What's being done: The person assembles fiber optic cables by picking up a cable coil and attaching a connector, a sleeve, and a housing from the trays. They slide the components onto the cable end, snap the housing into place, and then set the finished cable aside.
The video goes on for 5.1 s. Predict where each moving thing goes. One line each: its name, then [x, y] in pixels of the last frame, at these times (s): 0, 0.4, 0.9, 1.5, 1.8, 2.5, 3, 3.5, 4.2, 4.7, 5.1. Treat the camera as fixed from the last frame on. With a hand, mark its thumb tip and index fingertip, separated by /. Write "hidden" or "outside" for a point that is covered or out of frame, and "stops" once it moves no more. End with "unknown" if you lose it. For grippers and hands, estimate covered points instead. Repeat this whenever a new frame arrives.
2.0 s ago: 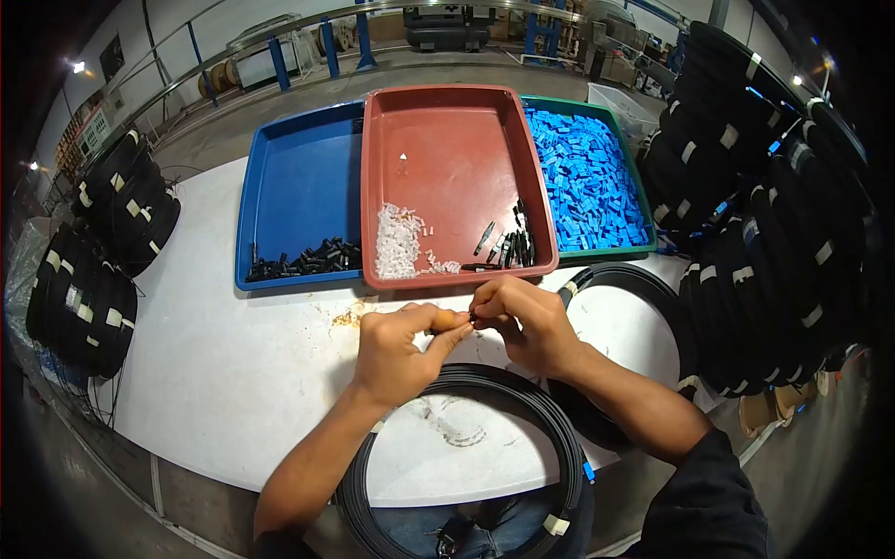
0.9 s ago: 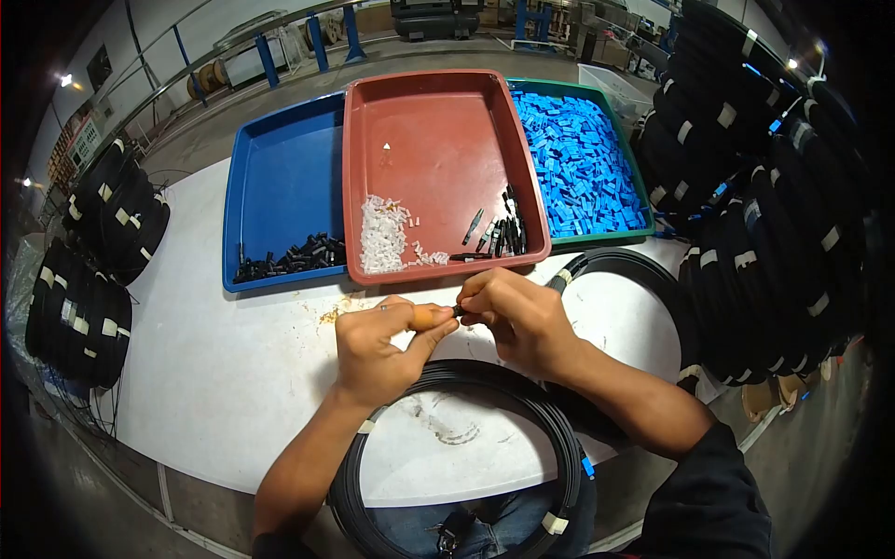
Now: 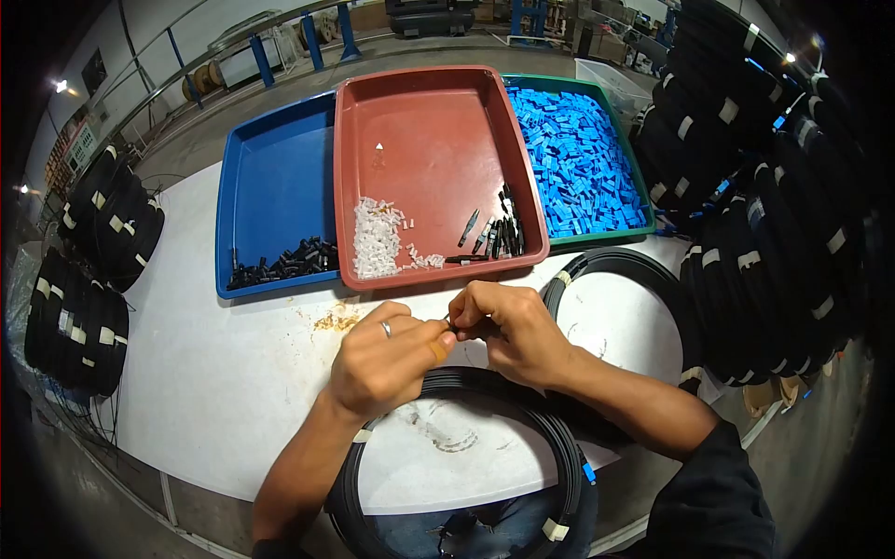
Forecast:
black cable coil with blue connectors: [456, 472] [453, 474] [451, 477] [456, 477] [455, 479] [460, 476] [466, 476] [466, 473] [451, 491] [446, 494] [269, 552]
left hand: [445, 341]/[447, 338] [443, 329]/[439, 317] [439, 335]/[438, 334] [439, 337]/[438, 343] [433, 337]/[434, 333] [444, 345]/[443, 342] [441, 331]/[408, 264] [443, 336]/[421, 271] [343, 558]/[306, 524] [384, 548]/[374, 520] outside
right hand: [473, 335]/[464, 320] [476, 318]/[466, 312] [473, 326]/[461, 317] [476, 325]/[465, 316] [473, 326]/[464, 317] [479, 327]/[467, 323] [469, 312]/[474, 247] [461, 320]/[463, 250] [424, 382]/[407, 320] [430, 398]/[380, 356] [241, 418]/[133, 312]

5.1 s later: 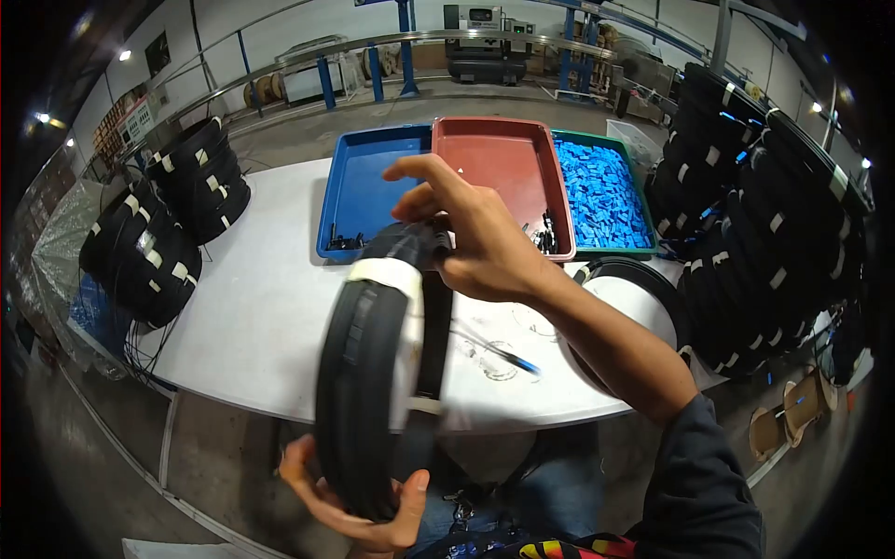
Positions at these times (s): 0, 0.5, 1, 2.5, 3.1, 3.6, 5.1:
black cable coil with blue connectors: [385, 370] [458, 405] [475, 410] [479, 390] [487, 397] [483, 394] [627, 332]
left hand: [404, 464]/[305, 427] [464, 485]/[494, 501] [485, 479]/[530, 489] [541, 489]/[564, 445] [435, 399]/[382, 337] [422, 404]/[396, 354] [538, 350]/[530, 272]
right hand: [412, 260]/[395, 177] [521, 344]/[472, 300] [546, 334]/[488, 311] [383, 285]/[388, 274] [422, 304]/[412, 304] [441, 275]/[445, 249] [681, 370]/[717, 323]

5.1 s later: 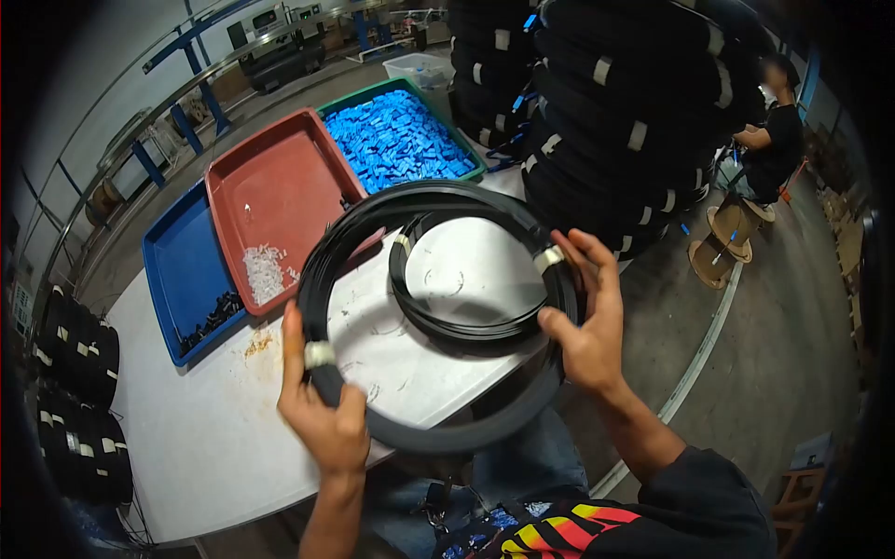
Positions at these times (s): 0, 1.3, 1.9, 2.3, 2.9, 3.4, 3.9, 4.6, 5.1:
black cable coil with blue connectors: [439, 314] [470, 261] [471, 264] [473, 264] [474, 265] [473, 266] [473, 260] stops
left hand: [347, 388]/[297, 309] [397, 272]/[371, 224] [393, 280]/[374, 235] [393, 275]/[372, 235] [396, 281]/[376, 238] [390, 262]/[367, 234] [403, 283]/[375, 243] [161, 431]/[141, 399] [84, 421]/[77, 410]
right hand: [546, 312]/[570, 233] [550, 261]/[577, 221] [555, 261]/[574, 213] [558, 257]/[574, 210] [561, 258]/[574, 211] [577, 248]/[598, 222] [548, 294]/[569, 253] [275, 399]/[265, 368] [106, 387]/[114, 386]

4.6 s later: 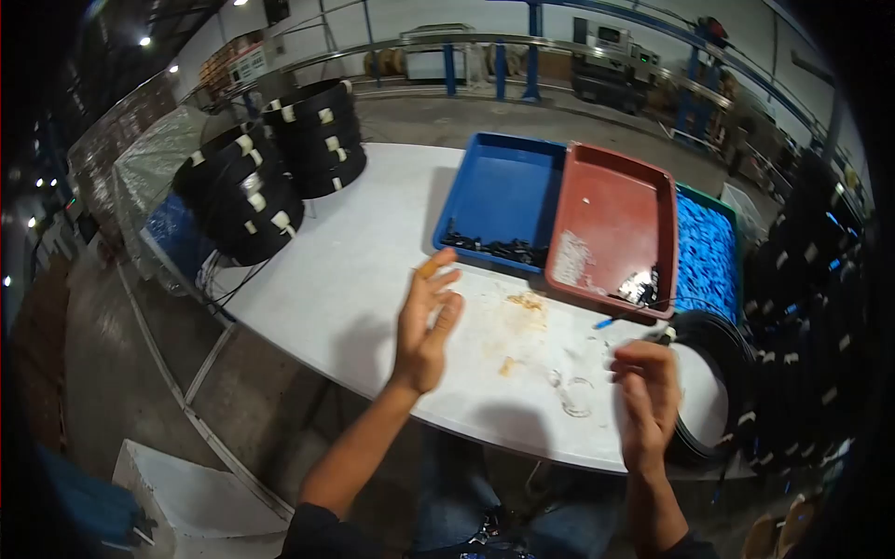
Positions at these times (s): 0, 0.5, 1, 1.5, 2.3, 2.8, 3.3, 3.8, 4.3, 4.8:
black taped cable coil with bare ends: [308, 101] [308, 101] [308, 101] [305, 102] [353, 236] [399, 348] [503, 441] [513, 428] stops
left hand: [460, 297]/[449, 253] [317, 193]/[313, 178] [293, 105]/[276, 114] [287, 115]/[258, 120] [261, 272]/[278, 265] [291, 344]/[271, 240] [542, 386]/[552, 352] [564, 373]/[565, 344] [386, 410]/[376, 389] [444, 467]/[415, 433]
right hand: [629, 379]/[628, 353] [371, 197]/[376, 203] [349, 112]/[358, 123] [328, 93]/[354, 83] [410, 202]/[403, 159] [472, 383]/[452, 366] [477, 524]/[457, 509] [452, 533]/[434, 516] [469, 541]/[461, 519] [577, 348]/[582, 331]

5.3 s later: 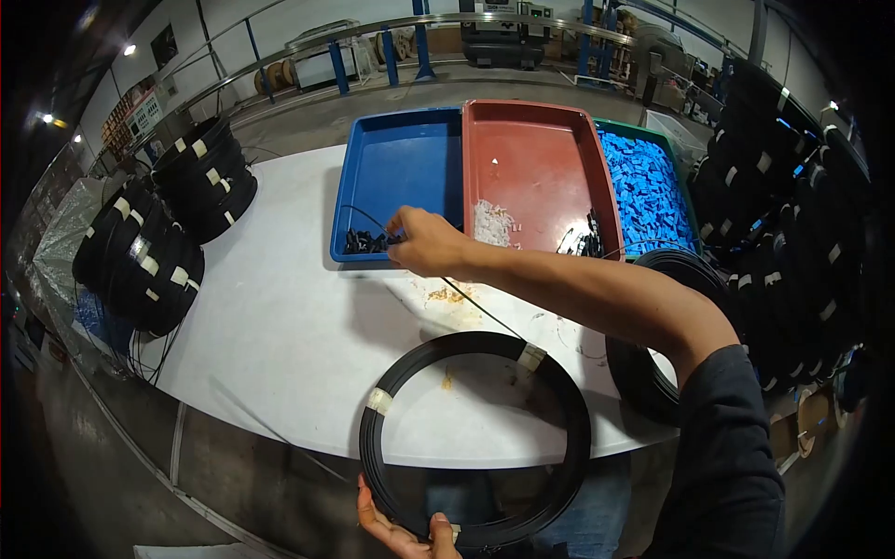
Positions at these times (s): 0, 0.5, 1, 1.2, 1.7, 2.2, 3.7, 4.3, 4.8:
black taped cable coil with bare ends: [475, 440] [474, 436] [471, 434] [471, 433] [471, 423] [495, 385] [483, 364] [479, 351] [483, 354]
left hand: [443, 514]/[364, 486] [334, 447]/[297, 419] [385, 428]/[356, 397] [391, 434]/[365, 393] [434, 350]/[457, 315] [531, 299]/[549, 272] [356, 243]/[360, 235] [382, 219]/[386, 207] [376, 224]/[389, 216]
right hand: [392, 254]/[394, 239] [374, 168]/[373, 167] [365, 154]/[365, 160] [350, 161]/[354, 166] [421, 198]/[422, 196] [553, 188]/[555, 193] [549, 268]/[546, 260] [549, 275]/[543, 265] [549, 279]/[542, 268]

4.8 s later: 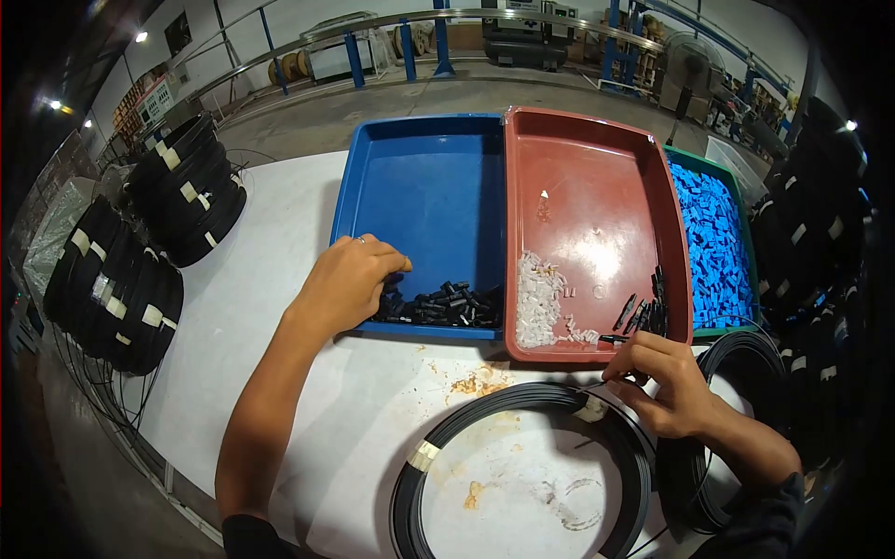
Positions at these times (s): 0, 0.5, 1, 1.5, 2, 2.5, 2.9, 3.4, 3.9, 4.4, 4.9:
black taped cable coil with bare ends: [522, 485] [522, 485] [521, 483] [521, 483] [521, 482] [534, 513] [550, 523] [578, 517] [586, 518] [593, 517] [584, 519]
small black connector sleeve: hidden hidden hidden hidden hidden [519, 263] [608, 365] [620, 383] [632, 387] [625, 404] [627, 412]
left hand: [383, 280]/[401, 269] [388, 302]/[390, 292] [406, 293]/[416, 276] [409, 286]/[418, 274] [448, 295]/[451, 277] [514, 263]/[513, 244] [594, 374]/[604, 357] [609, 388]/[618, 373] [614, 400]/[626, 388] [608, 416]/[622, 402] [608, 422]/[623, 415]
right hand: [616, 390]/[611, 377] [614, 389]/[610, 378] [613, 394]/[609, 381] [614, 392]/[608, 381] [612, 395]/[607, 384] [650, 374]/[643, 368] [657, 381]/[656, 369] [666, 391]/[670, 384] [674, 395]/[676, 384] [665, 410]/[675, 402] [655, 417]/[668, 410]

